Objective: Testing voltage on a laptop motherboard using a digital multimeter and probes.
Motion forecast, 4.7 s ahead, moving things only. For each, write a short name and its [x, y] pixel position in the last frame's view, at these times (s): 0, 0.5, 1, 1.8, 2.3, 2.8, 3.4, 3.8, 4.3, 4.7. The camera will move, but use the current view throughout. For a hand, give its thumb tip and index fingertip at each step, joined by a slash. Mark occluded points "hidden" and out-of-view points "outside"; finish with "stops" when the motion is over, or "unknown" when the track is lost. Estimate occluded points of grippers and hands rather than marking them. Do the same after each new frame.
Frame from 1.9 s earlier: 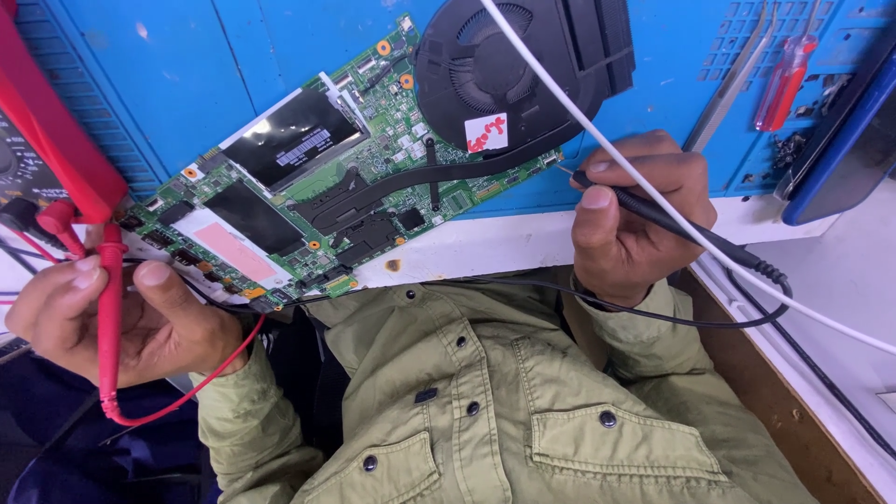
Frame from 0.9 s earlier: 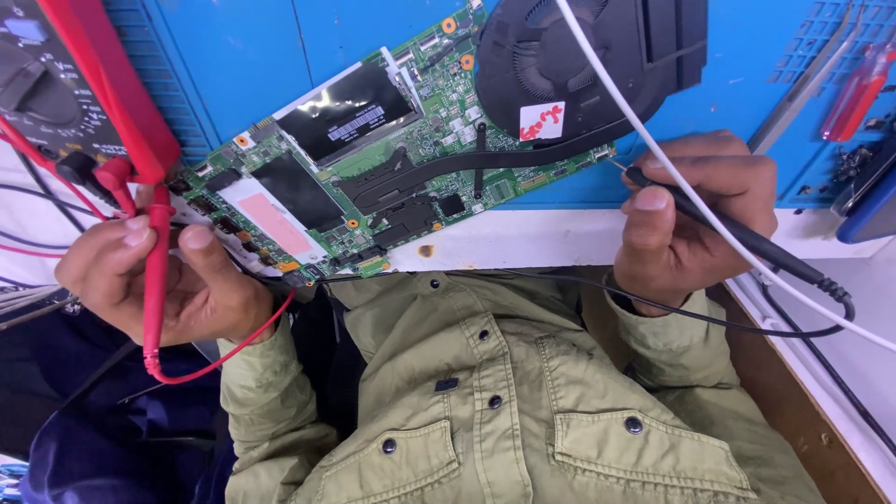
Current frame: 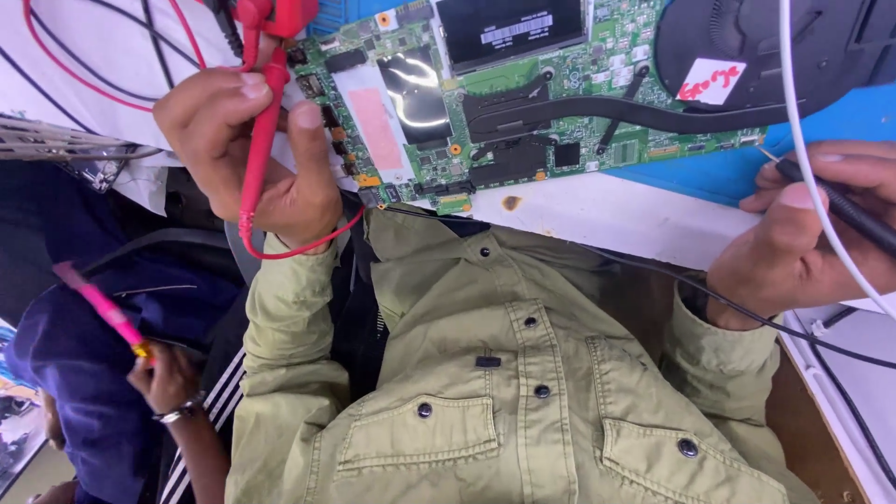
red multimeter probe: [260, 147] [267, 162] [265, 148] [225, 193] [246, 176] [273, 154] [278, 152] [275, 145] [270, 147] [267, 143]
black multimeter probe: [844, 209] outside outside [895, 236] [891, 244] [857, 231] outside outside outside outside
left hand: [294, 106]/[259, 99] [320, 113]/[273, 98] [309, 117]/[262, 105] [270, 146]/[218, 154] unknown
right hand: [810, 186]/[815, 163] [821, 183]/[832, 163] [838, 180]/[828, 173] [816, 181]/[823, 185] [810, 179]/[812, 189] [786, 189]/[815, 182] [805, 184]/[815, 179] stops

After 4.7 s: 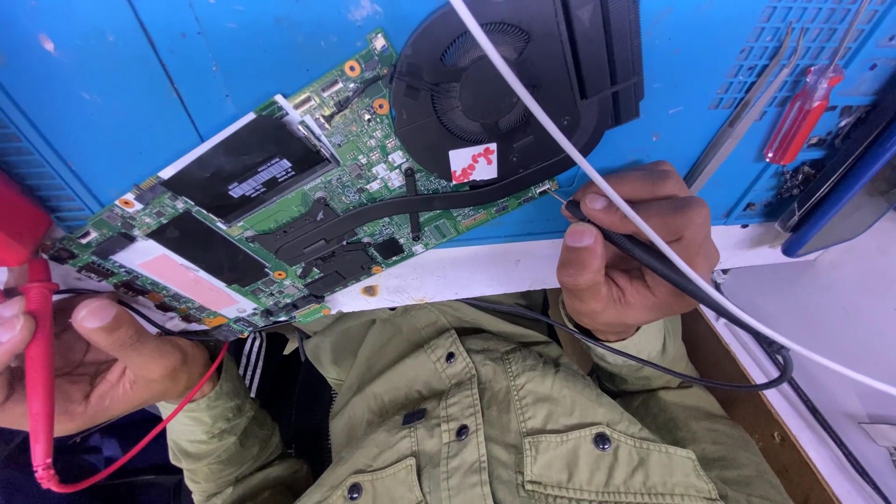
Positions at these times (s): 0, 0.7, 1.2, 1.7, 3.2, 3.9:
red multimeter probe: [39, 364] [28, 385] [15, 391] [22, 380] [20, 395] [12, 392]
black multimeter probe: [665, 269] [633, 259] [649, 275] [654, 277] [631, 257] [648, 280]
left hand: [90, 315]/[20, 329] [56, 319]/[12, 341] [54, 320]/outside [71, 331]/outside [45, 330]/[1, 351] [51, 326]/outside
right hand: [578, 230]/[595, 214] [561, 241]/[599, 211] [562, 239]/[584, 215] [566, 235]/[584, 215] [553, 233]/[589, 211] [560, 241]/[580, 219]

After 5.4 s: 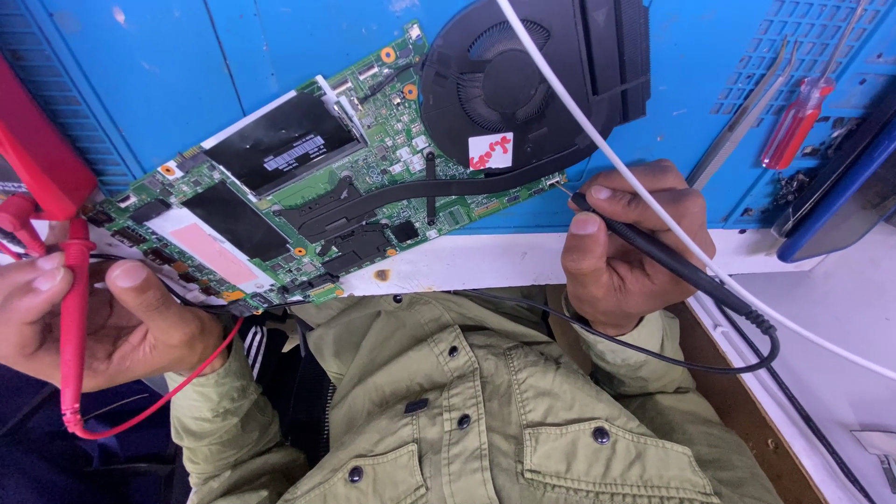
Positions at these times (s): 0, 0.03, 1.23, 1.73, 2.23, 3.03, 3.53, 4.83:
left hand: [120, 280]/[56, 283] [119, 277]/[55, 282] [122, 281]/[57, 281] [119, 279]/[51, 284] [117, 281]/[51, 286] [101, 272]/[57, 290] [111, 279]/[50, 283] [106, 268]/[50, 286]

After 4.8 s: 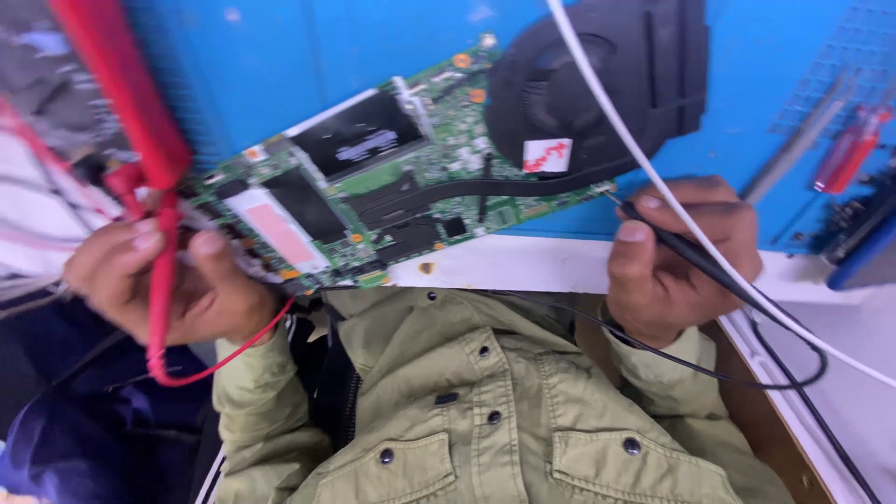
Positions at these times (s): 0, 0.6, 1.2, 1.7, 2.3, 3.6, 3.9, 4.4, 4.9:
red multimeter probe: [161, 287] [156, 284] [160, 276] [161, 275] [161, 277] [159, 287] [149, 287] [142, 290] [141, 352]
black multimeter probe: [707, 266] [715, 268] [716, 268] [716, 266] [711, 265] [717, 268] [713, 294] [828, 464] [612, 432]
left hand: [199, 230]/[153, 240] [193, 230]/[149, 239] [199, 242]/[149, 243] [198, 239]/[152, 240] [198, 241]/[150, 241] [183, 237]/[148, 244] [161, 250]/[146, 242] [163, 254]/[137, 247] [152, 340]/[141, 325]
right hand: [633, 224]/[649, 212] [630, 225]/[652, 213] [637, 225]/[647, 215] [636, 225]/[649, 211] [633, 223]/[646, 211] [639, 226]/[657, 213] [664, 257]/[673, 214] [845, 411]/[846, 341] [577, 394]/[548, 345]

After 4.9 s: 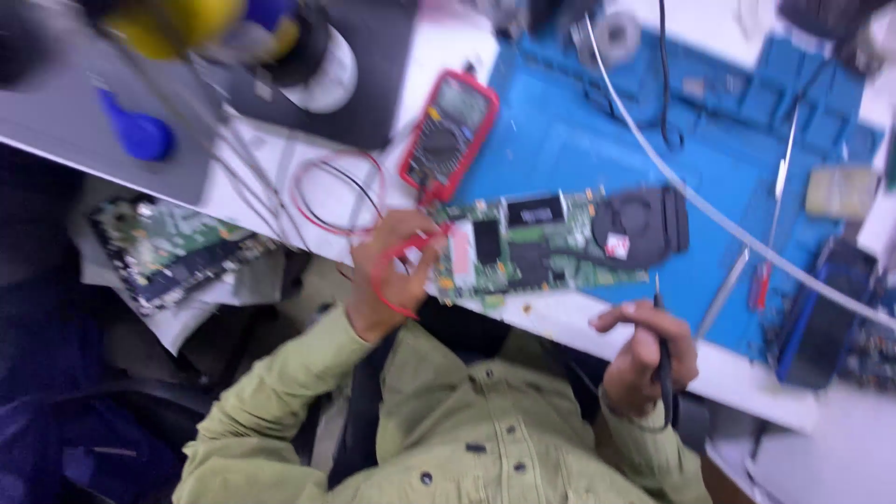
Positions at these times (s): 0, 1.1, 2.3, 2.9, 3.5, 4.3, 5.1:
red multimeter probe: [417, 244] [515, 340] [537, 402] [533, 369] [466, 273] stops
black multimeter probe: [664, 357] [560, 336] [555, 399] [558, 374] [484, 276] [469, 270] [471, 272]
left hand: [435, 234]/[428, 229] [514, 333]/[515, 328] [456, 300]/[446, 251] [444, 303]/[426, 262] [437, 298]/[422, 254] stops
right hand: [644, 320]/[621, 309] [522, 323]/[527, 295] [526, 407]/[519, 394] [526, 376]/[526, 363] [457, 269]/[460, 253] [444, 260]/[448, 256] [445, 262]/[450, 257]

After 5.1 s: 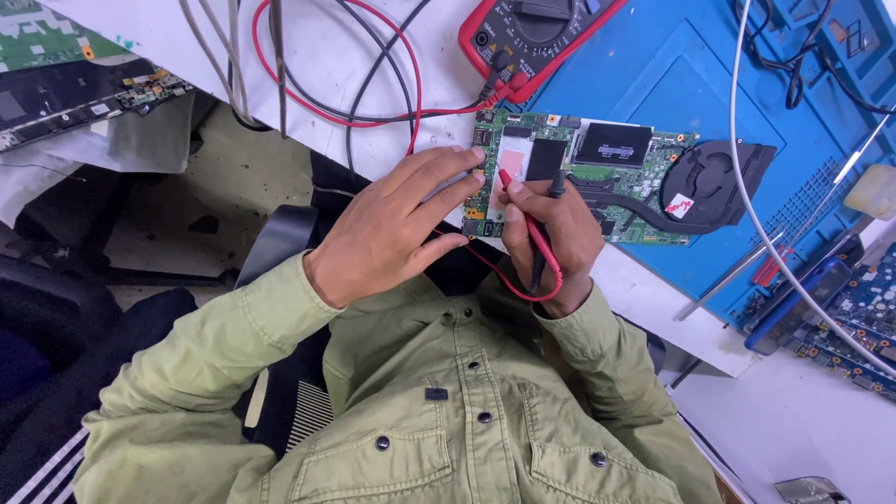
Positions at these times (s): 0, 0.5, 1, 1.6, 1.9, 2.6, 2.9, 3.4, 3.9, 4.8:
red multimeter probe: [531, 227] [506, 254] [420, 243] [410, 200] [417, 190] [416, 199] [404, 203] [408, 204] [410, 208] [406, 211]
black multimeter probe: [546, 227] [538, 254] [529, 265] [560, 220] [556, 220] [557, 226] [560, 224] [567, 224] [573, 220] [553, 205]
left hand: [470, 241]/[482, 181] [479, 238]/[479, 194] [468, 204]/[474, 186] [464, 175]/[467, 146] [473, 165]/[479, 139] [472, 176]/[476, 166] [466, 183]/[472, 172] [464, 175]/[469, 167] stops
right hand: [515, 206]/[515, 197] [488, 241]/[498, 228] [491, 273]/[476, 248] [542, 217]/[570, 189] [537, 219]/[563, 192] [536, 230]/[559, 193] [540, 224]/[555, 195] [543, 219]/[553, 195] [552, 221]/[548, 190] [518, 187]/[522, 173]

